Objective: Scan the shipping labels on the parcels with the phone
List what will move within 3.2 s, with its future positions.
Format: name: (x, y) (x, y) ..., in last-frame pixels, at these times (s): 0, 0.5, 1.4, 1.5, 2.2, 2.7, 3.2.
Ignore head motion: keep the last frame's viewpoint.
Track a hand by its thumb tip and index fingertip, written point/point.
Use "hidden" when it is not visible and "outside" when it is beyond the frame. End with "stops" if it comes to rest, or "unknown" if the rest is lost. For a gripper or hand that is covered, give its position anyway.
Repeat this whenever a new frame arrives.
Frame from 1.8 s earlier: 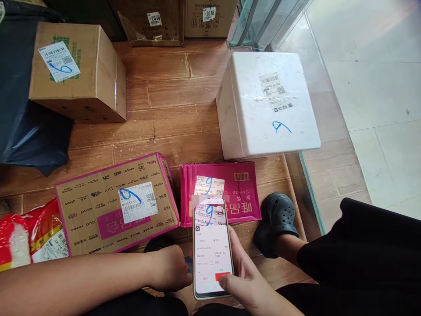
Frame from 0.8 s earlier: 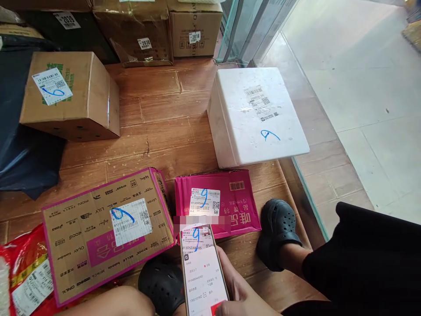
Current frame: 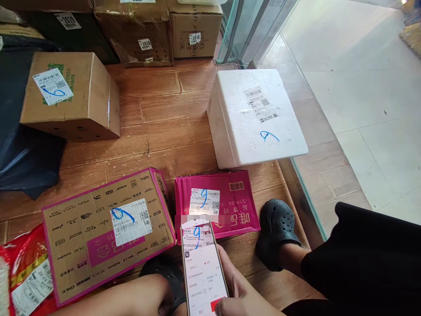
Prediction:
smartphone: (205, 272) (204, 271) (205, 274) (205, 271) (209, 262) stops
left hand: outside outside outside outside (158, 291)/(161, 294) (159, 290)/(163, 292) (160, 288)/(164, 290)
right hand: outside/(198, 244) outside/(197, 243) outside/(199, 247) outside/(202, 244) (214, 301)/(209, 233) (215, 302)/(209, 233) (214, 296)/(208, 234)

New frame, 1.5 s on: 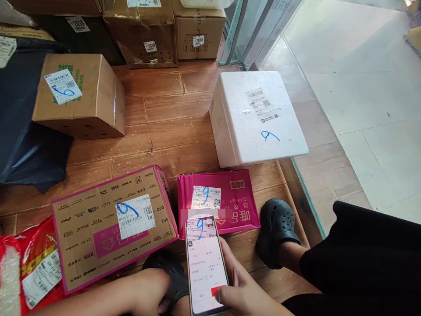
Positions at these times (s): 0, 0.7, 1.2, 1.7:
smartphone: (207, 262) (210, 255) stops
left hand: (149, 314)/(155, 315) (161, 283)/(163, 286) (161, 282)/(165, 285) (163, 281)/(166, 283)
right hand: (217, 307)/(204, 238) (215, 289)/(210, 228) (216, 291)/(210, 228) (215, 286)/(209, 229)

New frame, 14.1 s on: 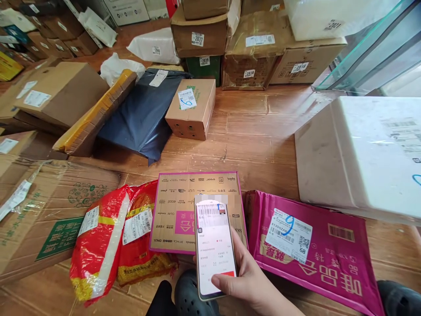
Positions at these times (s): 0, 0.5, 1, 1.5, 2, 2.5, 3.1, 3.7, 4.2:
smartphone: (215, 246) (212, 253) (207, 252) stops
right hand: (213, 277)/(209, 224) (207, 282)/(207, 230) (215, 278)/(208, 224) (213, 252)/(205, 231) (215, 256)/(206, 228) (216, 263)/(207, 228) (213, 276)/(203, 227) (207, 256)/(206, 229) (212, 254)/(207, 226)

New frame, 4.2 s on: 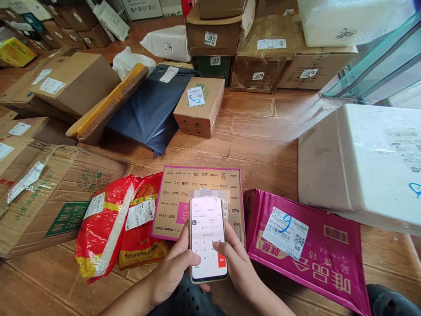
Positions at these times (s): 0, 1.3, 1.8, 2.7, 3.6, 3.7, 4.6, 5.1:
left hand: (200, 256)/(199, 217) (196, 243)/(197, 213) (191, 245)/(189, 214) (192, 244)/(186, 214) (197, 250)/(194, 214) (197, 248)/(193, 213) (201, 255)/(208, 222) (201, 256)/(206, 220)
right hand: (213, 241)/(209, 217) (209, 254)/(206, 218) (209, 244)/(204, 221) (213, 246)/(204, 220) (208, 237)/(207, 218) (210, 238)/(207, 218) (215, 221)/(210, 237) (215, 219)/(211, 237)

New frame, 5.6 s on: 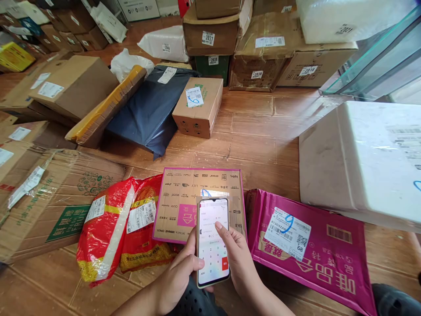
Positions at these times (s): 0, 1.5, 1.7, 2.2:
left hand: (203, 259)/(207, 222) (198, 253)/(192, 224) (196, 253)/(192, 224) (202, 258)/(206, 223)
right hand: (216, 222)/(213, 240) (216, 220)/(206, 236) (214, 220)/(205, 235) (215, 221)/(212, 239)

